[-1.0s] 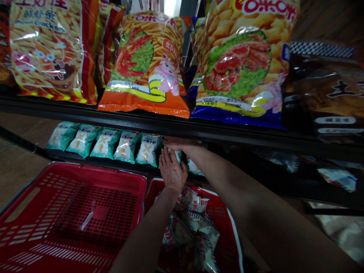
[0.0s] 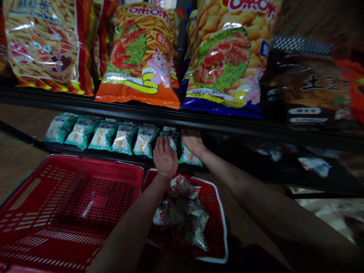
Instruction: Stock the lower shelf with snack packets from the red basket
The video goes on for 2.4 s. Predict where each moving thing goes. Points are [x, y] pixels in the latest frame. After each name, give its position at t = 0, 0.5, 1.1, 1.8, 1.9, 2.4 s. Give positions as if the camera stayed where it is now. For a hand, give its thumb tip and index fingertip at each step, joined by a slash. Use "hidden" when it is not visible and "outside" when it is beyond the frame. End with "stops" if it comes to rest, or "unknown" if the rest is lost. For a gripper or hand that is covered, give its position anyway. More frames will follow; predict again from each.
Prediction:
left hand: [170, 149]/[169, 139] [168, 161]/[174, 155] [179, 187]/[183, 180] [178, 187]/[184, 178] [175, 186]/[181, 177] [152, 184]/[158, 174]
right hand: [180, 131]/[174, 130] [221, 189]/[214, 177] [243, 207]/[236, 191] [263, 207]/[252, 194] [260, 206]/[249, 194] [237, 203]/[230, 190]

